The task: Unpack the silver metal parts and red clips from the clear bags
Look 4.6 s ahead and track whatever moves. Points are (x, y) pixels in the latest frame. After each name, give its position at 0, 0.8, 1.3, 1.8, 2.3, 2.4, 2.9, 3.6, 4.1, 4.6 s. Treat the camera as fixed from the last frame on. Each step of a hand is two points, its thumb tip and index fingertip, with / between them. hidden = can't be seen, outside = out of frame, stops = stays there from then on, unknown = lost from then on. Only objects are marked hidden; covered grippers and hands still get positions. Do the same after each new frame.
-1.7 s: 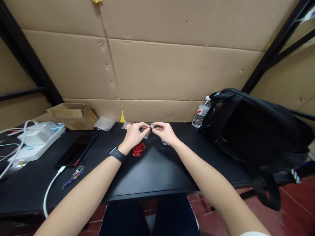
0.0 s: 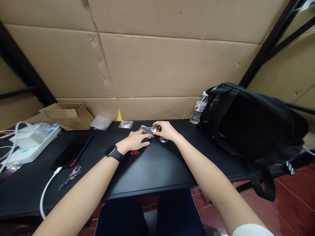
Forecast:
pair of silver discs with red clips: (156, 129) (156, 132) (154, 132) (151, 132) (150, 131) (149, 132) (151, 130) (149, 130) (148, 129) (147, 133)
left hand: (150, 143)/(153, 137) (150, 145)/(153, 139) (149, 147)/(154, 140) (150, 145)/(154, 138) (145, 145)/(152, 140) (144, 145)/(152, 141) (143, 144)/(150, 144) (145, 133)/(145, 134) (141, 131)/(142, 125) (147, 136)/(147, 134)
right hand: (154, 133)/(152, 127) (156, 136)/(155, 132) (154, 135)/(153, 132) (154, 133)/(153, 132) (151, 131)/(152, 127) (150, 130)/(152, 128) (151, 133)/(152, 129) (153, 134)/(153, 133) (155, 129)/(153, 124) (152, 135)/(150, 133)

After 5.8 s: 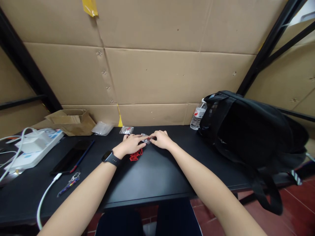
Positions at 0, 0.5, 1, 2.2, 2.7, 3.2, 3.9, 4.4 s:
pair of silver discs with red clips: (147, 140) (146, 136) (138, 132) (136, 129) stops
clear plastic bag: (146, 139) (145, 136) (138, 132) (136, 129) stops
silver metal disc: hidden hidden hidden (162, 143) (157, 133) (148, 132) (147, 132) (149, 137)
red clip: hidden hidden hidden (143, 149) (148, 137) (145, 131) (147, 132) (150, 137)
left hand: (145, 143)/(148, 138) (145, 144)/(147, 139) (140, 140)/(140, 134) (141, 151)/(144, 151) (146, 137)/(147, 138) (146, 130)/(147, 132) (145, 131)/(146, 132) (143, 133)/(143, 135)
right hand: (151, 139)/(149, 138) (154, 135)/(152, 133) (155, 134)/(154, 132) (165, 149)/(162, 143) (158, 141)/(155, 132) (147, 138)/(147, 127) (147, 136)/(148, 128) (152, 136)/(153, 137)

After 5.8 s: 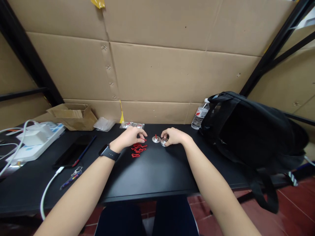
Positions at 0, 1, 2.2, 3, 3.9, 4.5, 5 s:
silver metal disc: (156, 140) (156, 140) (156, 140) (154, 139) (153, 134) (151, 125) (150, 128)
red clip: (156, 136) hidden hidden hidden (155, 133) (155, 125) (154, 127)
silver metal disc: (164, 141) (150, 129) (152, 130) (147, 139) (146, 135) (148, 126) (148, 128)
red clip: (145, 140) (147, 128) (151, 130) (147, 136) (145, 133) (145, 126) (146, 127)
left hand: (145, 142)/(146, 139) (149, 129)/(149, 130) (149, 130)/(151, 129) (149, 136)/(148, 136) (145, 132)/(145, 134) (146, 126)/(146, 127) (148, 126)/(148, 128)
right hand: (166, 146)/(162, 139) (150, 135)/(150, 127) (153, 133)/(154, 134) (153, 134)/(151, 133) (158, 131)/(157, 133) (155, 125)/(154, 127) (152, 127)/(153, 127)

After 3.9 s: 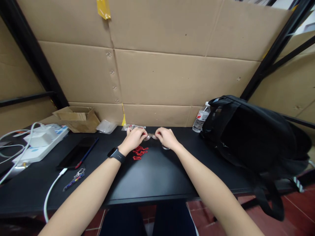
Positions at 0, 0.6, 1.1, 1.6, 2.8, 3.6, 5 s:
silver metal disc: (154, 136) (153, 128) (151, 130) (156, 128) (165, 122) (166, 121) (154, 140)
red clip: (156, 135) (156, 128) (155, 130) (159, 128) hidden (169, 121) (156, 138)
silver metal disc: (148, 137) (149, 128) (150, 130) (155, 128) (164, 122) (165, 121) (153, 140)
red clip: (146, 136) (147, 128) (147, 130) (151, 128) (162, 122) (162, 122) hidden
clear plastic bag: hidden hidden hidden hidden (107, 126) (155, 140) (150, 135)
left hand: (146, 134)/(146, 136) (147, 128)/(148, 129) (150, 129)/(150, 130) (125, 121)/(123, 120) (107, 123)/(104, 126) (155, 145)/(154, 146) (152, 149)/(157, 145)
right hand: (159, 133)/(158, 135) (156, 127)/(156, 129) (153, 130)/(154, 129) (155, 128)/(155, 123) (162, 125)/(164, 118) (163, 125)/(165, 118) (157, 140)/(156, 141)

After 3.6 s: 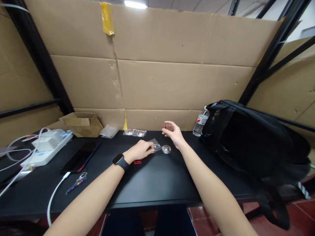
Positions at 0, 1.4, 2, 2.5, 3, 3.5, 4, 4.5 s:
silver metal disc: (165, 126) (154, 144) (154, 140) (154, 141) (152, 140) (151, 142) (152, 142) (153, 137)
red clip: (168, 126) (156, 143) hidden hidden hidden hidden hidden hidden
silver metal disc: (164, 126) (153, 145) (154, 141) (154, 141) (152, 141) (150, 143) (151, 142) (152, 137)
clear plastic bag: (155, 145) (150, 140) (152, 144) (153, 144) (151, 140) (150, 142) (151, 142) (152, 137)
left hand: (155, 149)/(154, 151) (153, 153)/(157, 150) (152, 152)/(155, 152) (148, 145)/(149, 143) (146, 142)/(147, 136) (151, 146)/(150, 142) (148, 143)/(144, 146) (142, 139)/(143, 140)
right hand: (163, 129)/(165, 123) (157, 145)/(156, 145) (155, 143)/(157, 139) (158, 147)/(157, 143) (158, 143)/(156, 138) (156, 143)/(153, 140) (157, 140)/(156, 137) (154, 143)/(153, 139)

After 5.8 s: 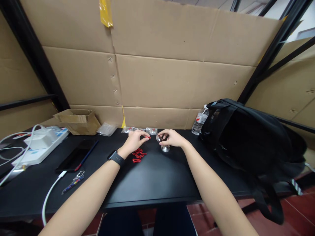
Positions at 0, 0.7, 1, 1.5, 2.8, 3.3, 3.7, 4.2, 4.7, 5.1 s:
silver metal disc: (159, 138) (150, 135) (149, 134) (151, 138) (156, 151) stops
red clip: (150, 138) (148, 134) (150, 134) (152, 137) (157, 149) stops
silver metal disc: (165, 148) (165, 148) (165, 148) (165, 148) (165, 148) (165, 147) (165, 148) (158, 135) (152, 135) (151, 135)
red clip: hidden hidden hidden hidden hidden (145, 153) (147, 141) (151, 137) (149, 135) (152, 135)
left hand: (149, 138)/(150, 137) (149, 135)/(150, 136) (148, 134)/(149, 135) (147, 134)/(147, 132) (148, 141)/(149, 140) (145, 155)/(145, 154) (148, 142)/(149, 143) (152, 138)/(150, 137) (152, 136)/(152, 137) (150, 135)/(150, 136)
right hand: (160, 145)/(158, 137) (150, 141)/(150, 131) (150, 138)/(151, 131) (153, 139)/(154, 141) (158, 146)/(157, 147) (168, 154)/(163, 146) (168, 153)/(165, 146) (158, 142)/(156, 132) (152, 142)/(152, 132) (150, 141)/(152, 133)

